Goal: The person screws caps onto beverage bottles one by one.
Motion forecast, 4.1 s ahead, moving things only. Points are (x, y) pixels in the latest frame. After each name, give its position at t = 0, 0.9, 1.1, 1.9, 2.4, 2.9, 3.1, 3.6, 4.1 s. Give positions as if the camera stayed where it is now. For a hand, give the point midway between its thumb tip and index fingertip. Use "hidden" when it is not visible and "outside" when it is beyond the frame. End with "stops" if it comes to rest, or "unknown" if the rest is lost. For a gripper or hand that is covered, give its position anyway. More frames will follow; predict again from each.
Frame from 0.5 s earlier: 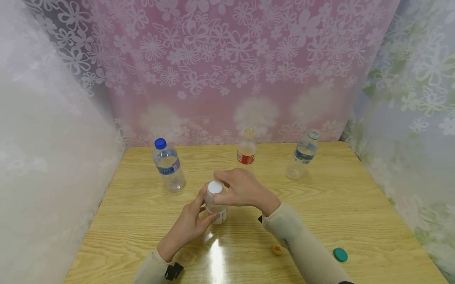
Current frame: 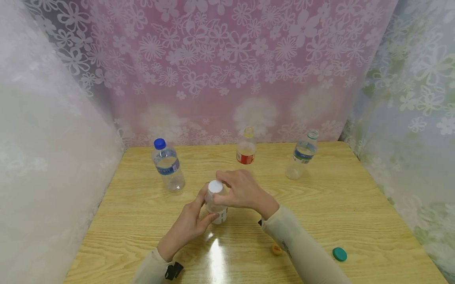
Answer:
small clear bottle with white and yellow label: (217, 207) (218, 206) (218, 205) (211, 172) stops
white bottle cap: (215, 186) (216, 186) (216, 185) (209, 154) stops
left hand: (220, 199) (222, 198) (221, 197) (214, 166) (213, 165) (212, 165) (212, 161) (232, 150) (248, 147)
right hand: (227, 191) (222, 190) (221, 189) (214, 156) (214, 155) (215, 155) (217, 153) (237, 140) (257, 129)

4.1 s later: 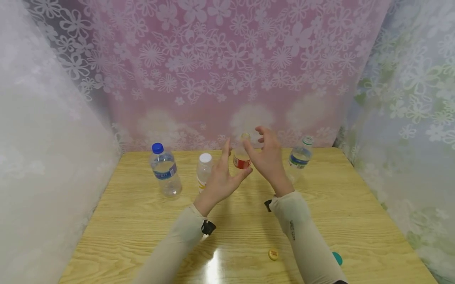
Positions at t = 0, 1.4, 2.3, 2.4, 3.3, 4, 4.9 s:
clear bottle with red label: (242, 159) (243, 159) (245, 162) (244, 164) (237, 199) (231, 214) (230, 218)
left hand: (245, 152) (246, 160) (246, 162) (247, 164) (238, 199) (233, 213) (235, 215)
right hand: (254, 135) (249, 144) (250, 150) (249, 152) (241, 191) (233, 205) (257, 226)

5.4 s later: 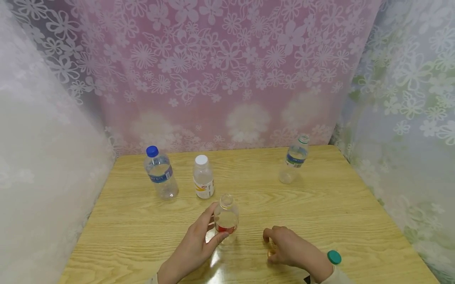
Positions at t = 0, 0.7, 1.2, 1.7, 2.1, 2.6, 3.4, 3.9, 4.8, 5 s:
yellow bottle cap: (271, 254) (271, 253) (261, 213) (235, 198) (228, 199) stops
right hand: (270, 253) (272, 256) (261, 216) (236, 199) (229, 201) (228, 200) (230, 203) (228, 195) (231, 206) (227, 196)

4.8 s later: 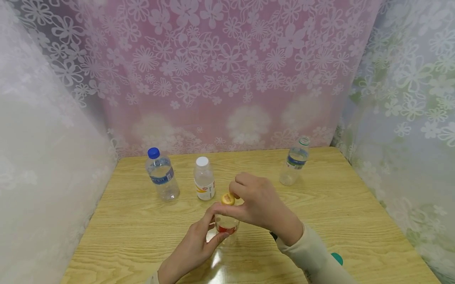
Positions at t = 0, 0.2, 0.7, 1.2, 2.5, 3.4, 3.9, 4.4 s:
right hand: (231, 207) (226, 197) (231, 198) (231, 202) (231, 203) (231, 200) (225, 199) (231, 200)

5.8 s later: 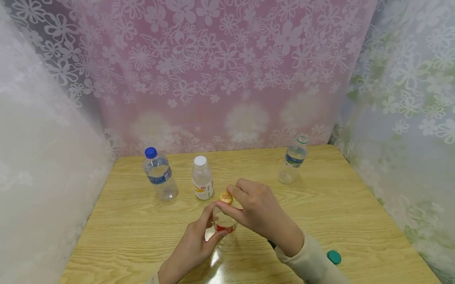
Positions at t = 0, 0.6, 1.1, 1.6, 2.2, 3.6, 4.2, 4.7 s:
clear bottle with red label: (225, 220) (225, 220) (225, 221) (226, 221) (226, 220) (227, 220) (226, 219) (230, 207)
yellow bottle cap: (226, 198) (226, 199) (226, 199) (227, 198) (227, 199) (228, 200) (228, 197) (233, 187)
left hand: (230, 217) (231, 215) (230, 217) (231, 217) (231, 216) (232, 217) (232, 216) (233, 203)
right hand: (227, 200) (230, 200) (228, 202) (232, 203) (228, 201) (235, 204) (229, 205) (235, 195)

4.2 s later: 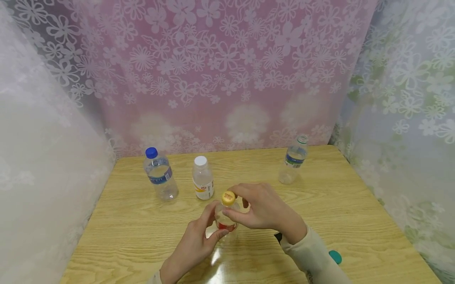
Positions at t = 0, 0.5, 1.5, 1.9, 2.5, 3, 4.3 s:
clear bottle with red label: (227, 219) (231, 207) (239, 167) stops
yellow bottle cap: (228, 197) (233, 187) (242, 147) stops
left hand: (232, 216) (233, 203) (243, 166) (242, 165) (253, 193) (288, 176) (294, 164)
right hand: (229, 204) (236, 195) (245, 154) (245, 155) (266, 152) (302, 142) (305, 148)

